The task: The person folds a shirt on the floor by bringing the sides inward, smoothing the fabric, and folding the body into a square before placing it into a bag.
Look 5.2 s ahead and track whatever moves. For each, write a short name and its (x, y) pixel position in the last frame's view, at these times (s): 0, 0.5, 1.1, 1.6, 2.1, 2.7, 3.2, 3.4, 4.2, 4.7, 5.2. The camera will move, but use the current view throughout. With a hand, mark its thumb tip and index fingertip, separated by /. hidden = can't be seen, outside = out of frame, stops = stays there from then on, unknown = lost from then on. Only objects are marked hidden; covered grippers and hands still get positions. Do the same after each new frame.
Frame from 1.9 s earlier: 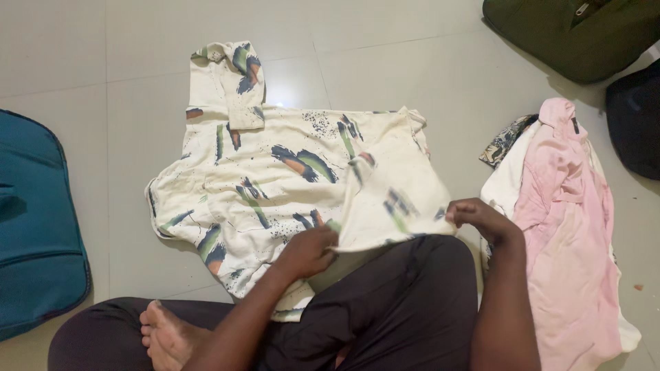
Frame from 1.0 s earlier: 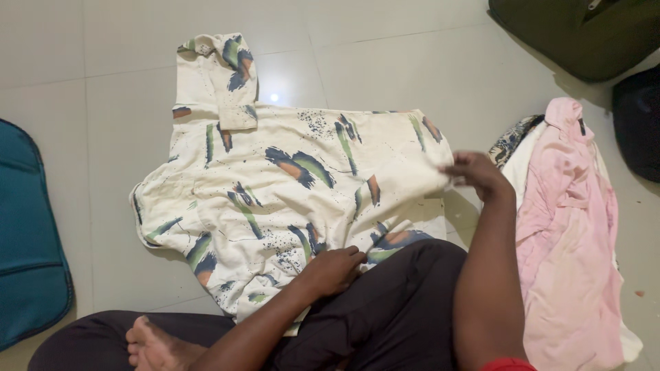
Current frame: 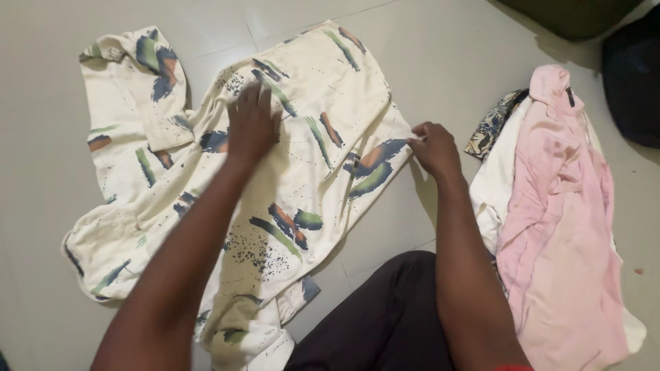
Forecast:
cream shirt with brushstroke print: (263, 180) (279, 190) (285, 187) (288, 188) (286, 188) (287, 189) (290, 189) (294, 195) (303, 194) (291, 206) (275, 210)
left hand: (280, 113)/(267, 86) (329, 262)/(335, 251) (335, 269)/(338, 255) (334, 267)/(336, 259) (333, 263)/(333, 256) (334, 264)/(333, 257) (337, 268)/(337, 261) (338, 269)/(336, 265) (338, 283)/(338, 273) (157, 306)/(162, 301) (161, 277)/(172, 268)
right hand: (407, 139)/(414, 130) (448, 170)/(446, 165) (396, 157)/(407, 148) (445, 152)/(452, 148) (434, 208)/(427, 188) (429, 205)/(426, 186) (461, 228)/(454, 222) (484, 192)/(478, 185) (376, 193)/(385, 183) (249, 345)/(227, 327) (243, 285)/(231, 258)

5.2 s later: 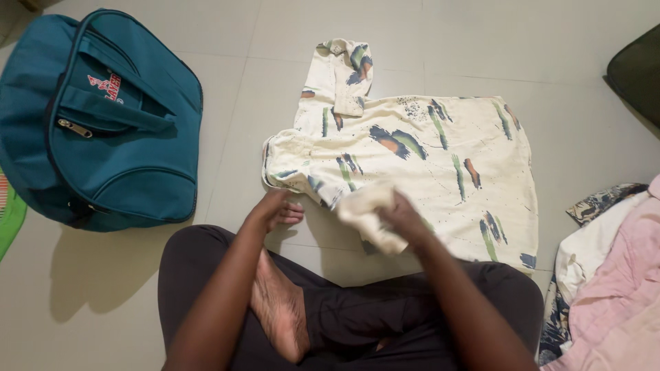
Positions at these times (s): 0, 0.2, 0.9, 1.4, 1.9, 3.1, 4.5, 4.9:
cream shirt with brushstroke print: (400, 173) (396, 179) (396, 181) (381, 176) (390, 174) (412, 175) (395, 152) (399, 153)
left hand: (291, 194)/(294, 195) (299, 188)/(301, 195) (296, 173)/(277, 156) (317, 147)/(303, 118) (328, 140)/(317, 129) (314, 209)/(299, 208) (287, 187)/(296, 181) (283, 189)/(293, 176)
right hand: (372, 207)/(365, 188) (322, 288)/(301, 269) (440, 203)/(450, 204) (480, 199)/(486, 185) (482, 187)/(496, 181) (409, 244)/(410, 228) (534, 220)/(534, 217) (523, 257)/(519, 250)

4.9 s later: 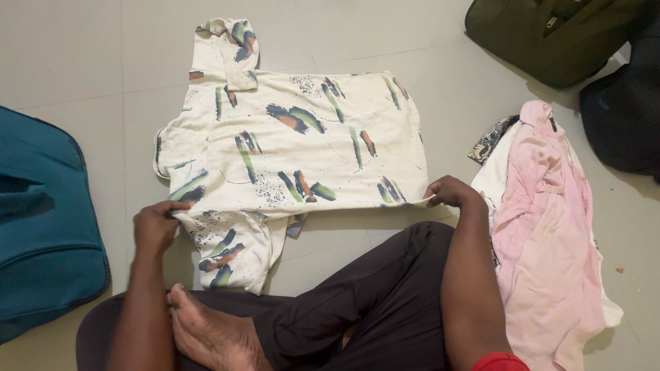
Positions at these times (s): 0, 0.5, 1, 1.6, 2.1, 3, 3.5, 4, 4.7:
cream shirt with brushstroke print: (295, 146) (295, 153) (284, 142) (279, 140) (280, 140) (272, 148) (259, 151) (266, 149) (269, 142)
left hand: (181, 222)/(189, 205) (167, 233)/(185, 216) (164, 184)/(172, 177) (167, 190)/(159, 184) (167, 194)/(157, 190) (184, 190)/(169, 161) (166, 170)/(172, 163) (192, 172)/(170, 152) (171, 172)/(165, 158)
right hand: (432, 207)/(428, 201) (432, 212)/(430, 211) (420, 150)/(417, 148) (408, 161)/(412, 152) (413, 173)/(416, 160) (275, 239)/(263, 232) (258, 86)/(250, 92) unknown

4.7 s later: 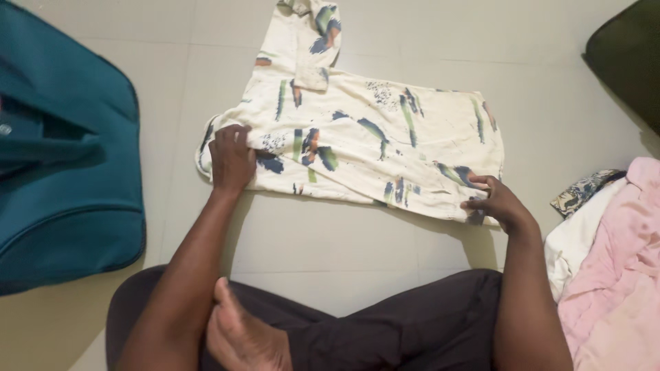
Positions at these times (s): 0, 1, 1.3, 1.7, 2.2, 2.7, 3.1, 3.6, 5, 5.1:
left hand: (251, 150)/(249, 135) (257, 161)/(260, 157) (253, 161)/(256, 151) (243, 170)/(247, 159) (248, 167)/(246, 151) (234, 171)/(227, 163) (240, 165)/(243, 151) (247, 158)/(249, 147) (301, 179)/(294, 147) (301, 179)/(294, 147)
right hand: (464, 206)/(470, 179) (470, 201)/(475, 172) (470, 202)/(472, 173) (470, 187)/(478, 163) (399, 187)/(399, 161) (396, 192)/(394, 165) (393, 189)/(393, 162) (391, 187)/(392, 160) (426, 175)/(434, 152) (438, 172)/(449, 151)

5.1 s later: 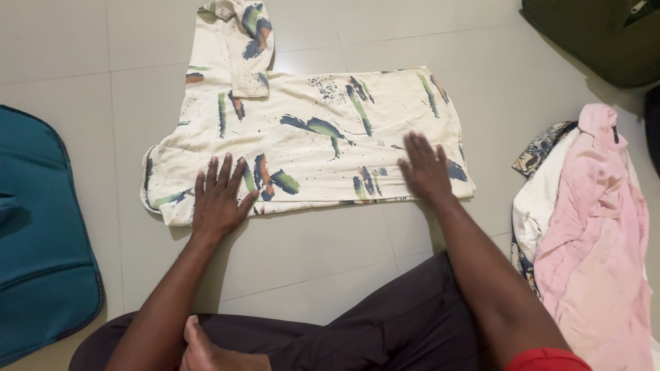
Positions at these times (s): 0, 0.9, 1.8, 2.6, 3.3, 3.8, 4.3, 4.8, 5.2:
cream shirt with brushstroke print: (311, 142) (323, 171) (326, 185) (329, 178) (325, 179) (321, 180) (320, 177) (308, 182) (302, 175)
left hand: (257, 194)/(242, 161) (245, 236)/(236, 199) (181, 205)/(164, 194) (200, 237)/(194, 242) (194, 224)/(189, 221) (195, 232)/(183, 219) (206, 232)/(199, 231) (243, 228)/(239, 225) (248, 226)/(237, 226)
right hand: (401, 159)/(408, 135) (384, 195)/(392, 165) (343, 216)/(341, 184) (327, 214)/(320, 185) (330, 214)/(323, 183) (328, 212)/(322, 180) (325, 224)/(315, 192) (290, 160)/(283, 139) (275, 141)/(275, 115)

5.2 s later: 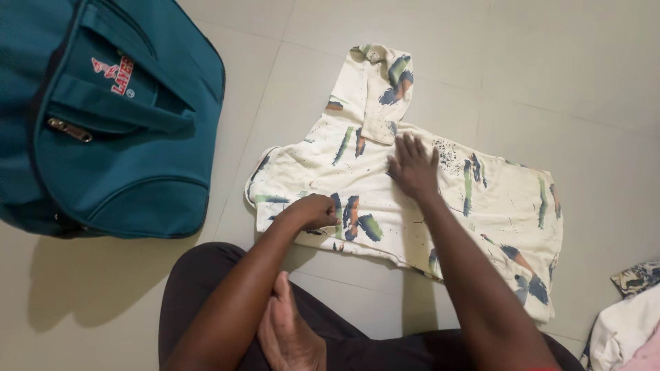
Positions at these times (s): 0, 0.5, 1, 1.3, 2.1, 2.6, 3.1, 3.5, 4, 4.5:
cream shirt with brushstroke print: (402, 198) (398, 201) (398, 198) (409, 196) (395, 195) (400, 201) (415, 211) (403, 210) (412, 210) (413, 212)
left hand: (338, 223)/(327, 219) (335, 223)/(325, 218) (335, 216)/(333, 205) (335, 220)/(337, 205) (345, 217)/(337, 211) (342, 216)/(335, 213) (372, 150)/(362, 148) (397, 92)/(392, 103) (334, 114)/(318, 115) (321, 111)/(321, 112)
right hand: (389, 159)/(396, 137) (359, 166)/(363, 142) (482, 246)/(493, 224) (482, 235)/(495, 213) (537, 183)/(542, 178) (528, 200)/(527, 197) (505, 228)/(501, 226) (499, 222)/(495, 218) (567, 209)/(566, 206) (566, 210)/(566, 207)

